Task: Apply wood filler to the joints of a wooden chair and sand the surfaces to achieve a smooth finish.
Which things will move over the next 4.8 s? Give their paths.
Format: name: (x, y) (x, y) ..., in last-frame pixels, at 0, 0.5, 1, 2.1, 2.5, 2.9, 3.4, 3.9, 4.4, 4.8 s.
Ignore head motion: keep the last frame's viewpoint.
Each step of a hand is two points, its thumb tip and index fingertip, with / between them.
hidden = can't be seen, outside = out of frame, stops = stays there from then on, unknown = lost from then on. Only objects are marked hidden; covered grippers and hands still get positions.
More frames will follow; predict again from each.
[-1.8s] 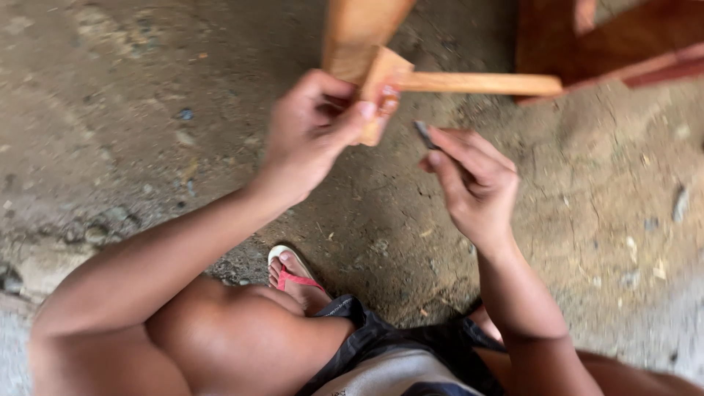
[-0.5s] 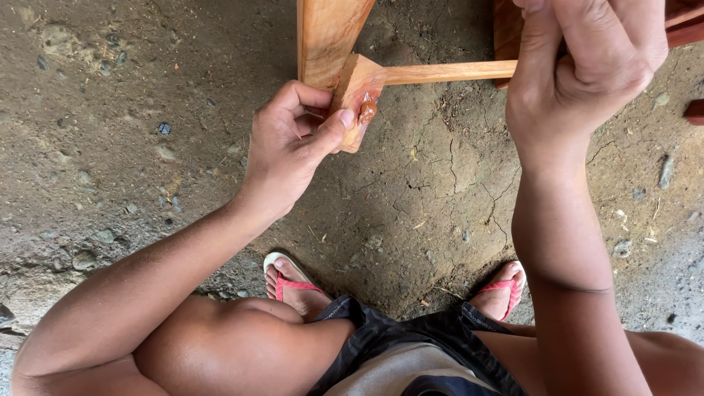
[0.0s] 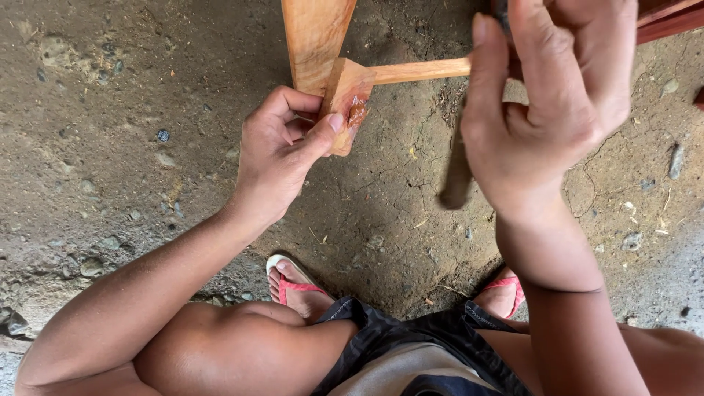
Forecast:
small wooden block with filler: (347, 105) (349, 105) (364, 132) (384, 129) (378, 128) (379, 130) (367, 138) (358, 145) (353, 141) (346, 129)
wooden-handled chisel: (475, 99) (447, 145) (472, 170) (430, 181) (439, 167) (429, 174) hidden hidden hidden (443, 125)
left hand: (339, 121)/(325, 115) (345, 127)/(332, 113) (370, 160)/(353, 143) (376, 147)/(362, 149) (376, 153)/(353, 145) (376, 154)/(354, 149) (361, 167)/(336, 155) (351, 176)/(327, 166) (345, 172)/(320, 162) (336, 159)/(315, 148)
right hand: (497, 8)/outside (439, 68)/(460, 26) (460, 134)/(480, 102) (414, 182)/(413, 167) (427, 167)/(424, 153) (417, 172)/(409, 163) outside/(511, 14) outside/(514, 11) outside (445, 31)/(463, 3)

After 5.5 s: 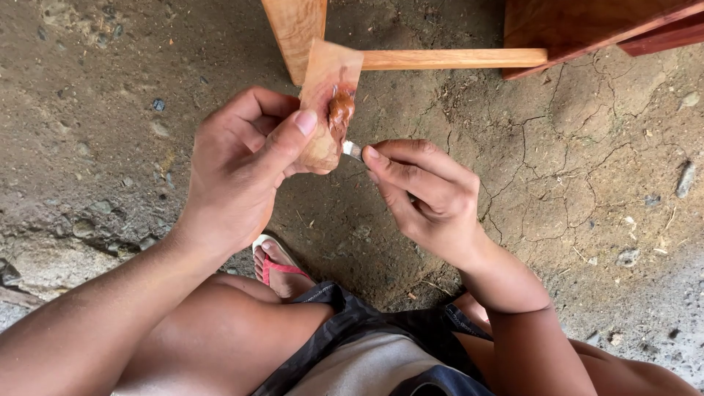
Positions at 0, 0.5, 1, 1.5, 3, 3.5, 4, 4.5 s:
small wooden block with filler: (329, 105) (335, 94) (323, 92) (316, 103) (315, 102) (313, 103) (312, 106) (311, 100)
wooden-handled chisel: (385, 176) (399, 155) (473, 15) hidden (620, 46) (542, 49) (397, 94) (469, 93)
left hand: (306, 119)/(308, 123) (327, 120)/(308, 115) (312, 123)/(291, 110) (305, 137)/(286, 124) (306, 138)/(286, 124) (302, 141)/(283, 124) (299, 142)/(281, 126) (298, 130)/(285, 121)
right hand: (372, 171)/(366, 154) (391, 151)/(382, 135) (484, 9)/outside outside/(466, 13) outside outside (415, 15)/outside (444, 81)/(460, 51)

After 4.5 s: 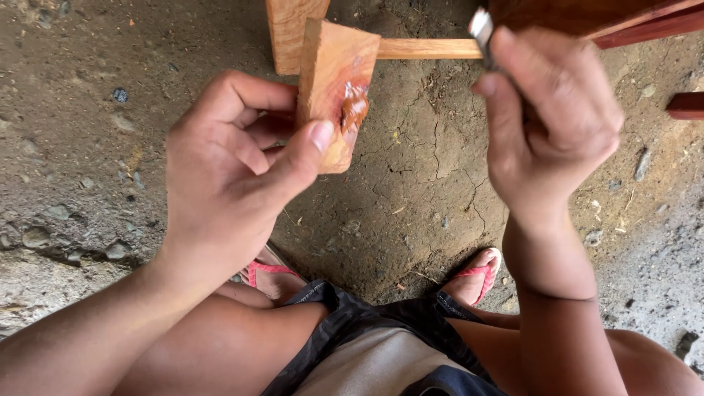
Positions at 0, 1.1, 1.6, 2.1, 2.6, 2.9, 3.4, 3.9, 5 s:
small wooden block with filler: (337, 95) (346, 98) (344, 100) (340, 100) (340, 95) (339, 95) (332, 97) (321, 81) (334, 87)
wooden-handled chisel: (506, 88) (401, 164) hidden hidden hidden hidden (499, 50) (413, 114) (456, 102)
left hand: (325, 130)/(304, 118) (339, 129)/(317, 118) (335, 139)/(311, 120) (330, 137)/(306, 119) (329, 134)/(307, 116) (329, 134)/(303, 117) (320, 137)/(296, 116) (314, 116)/(291, 102) (324, 124)/(301, 106)
right hand: (478, 75)/(500, 43) (399, 159)/(386, 148) outside outside/(476, 6) outside/(484, 7) outside/(483, 1) outside (401, 86)/(419, 52) (453, 100)/(448, 77)

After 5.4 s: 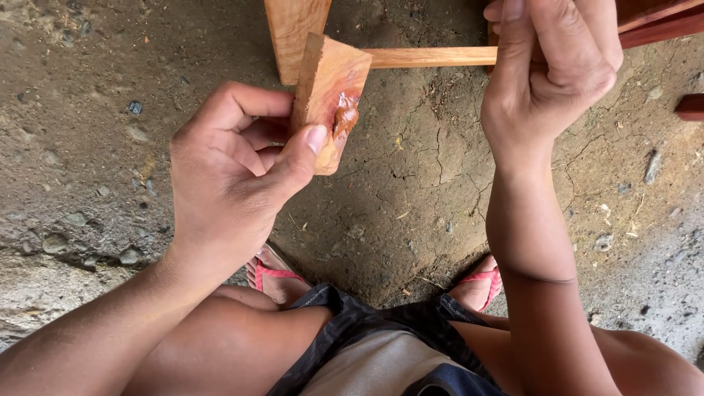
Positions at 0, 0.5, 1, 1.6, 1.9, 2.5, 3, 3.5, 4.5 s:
small wooden block with filler: (329, 102) (328, 102) (323, 101) (336, 96) (336, 92) (340, 91) (342, 98) (337, 101) (344, 88)
wooden-handled chisel: (446, 104) (449, 96) (453, 88) (378, 173) (394, 168) (400, 164) hidden hidden (460, 134)
left hand: (322, 136)/(302, 120) (318, 138)/(297, 119) (312, 135)/(291, 115) (321, 116)/(308, 116) (313, 110)/(310, 112) (337, 120)/(313, 113) (333, 130)/(312, 112) (327, 132)/(306, 113) (329, 117)/(314, 103)
right hand: outside/(496, 4) outside (484, 5)/outside (368, 181)/(366, 163) (380, 166)/(378, 152) (389, 159)/(382, 147) outside outside/(556, 18) (435, 123)/(455, 92)

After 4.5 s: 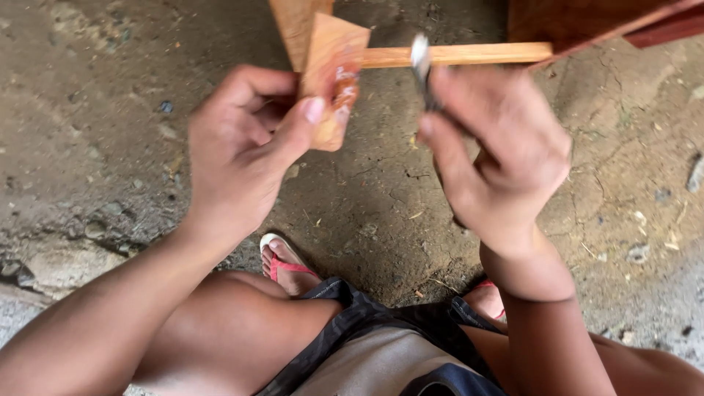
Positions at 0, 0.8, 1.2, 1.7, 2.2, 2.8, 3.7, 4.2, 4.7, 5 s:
small wooden block with filler: (332, 81) (344, 100) (352, 87) (342, 87) (337, 90) (331, 90) (422, 78) (444, 90) (445, 98) (452, 98)
wooden-handled chisel: (440, 123) (394, 164) (421, 158) (479, 95) (551, 108) (650, 127) (515, 180) (520, 164) (513, 166) (509, 169)
left hand: (317, 108)/(306, 96) (327, 114)/(322, 112) (343, 117)/(325, 103) (333, 113)/(317, 97) (327, 117)/(309, 97) (322, 114)/(303, 94) (415, 96)/(400, 92) (431, 111)/(414, 103) (441, 120)/(416, 109) (450, 124)/(424, 113)
right hand: (418, 113)/(432, 82) (374, 164)/(377, 144) (406, 146)/(399, 133) (478, 93)/(467, 78) outside/(633, 48) outside (476, 167)/(495, 143) (488, 155)/(496, 140) (475, 149)/(477, 137) (470, 156)/(468, 143)

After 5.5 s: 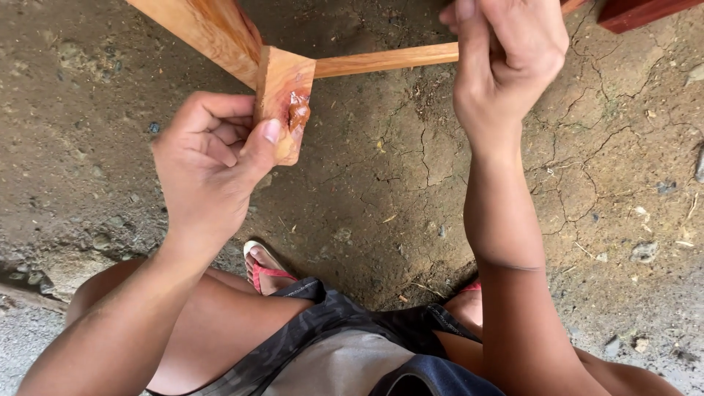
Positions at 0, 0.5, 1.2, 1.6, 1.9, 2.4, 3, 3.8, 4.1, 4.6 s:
small wooden block with filler: (284, 105) (279, 103) (279, 100) (278, 90) (279, 91) (287, 92) (285, 93) (281, 104) (279, 104) (276, 106)
wooden-handled chisel: hidden hidden (413, 70) (384, 122) (356, 144) (345, 153) (372, 148) hidden hidden hidden
left hand: (275, 126)/(257, 113) (271, 126)/(254, 112) (273, 124)/(252, 109) (272, 116)/(253, 102) (271, 119)/(258, 105) (267, 112)/(270, 112) (281, 123)/(263, 108) (273, 131)/(256, 111) stops
right hand: outside/(452, 9) outside/(480, 18) outside (373, 102)/(362, 81) (348, 136)/(328, 121) (329, 152)/(326, 136) (345, 138)/(328, 128) outside/(555, 43) outside/(554, 45) outside/(549, 53)

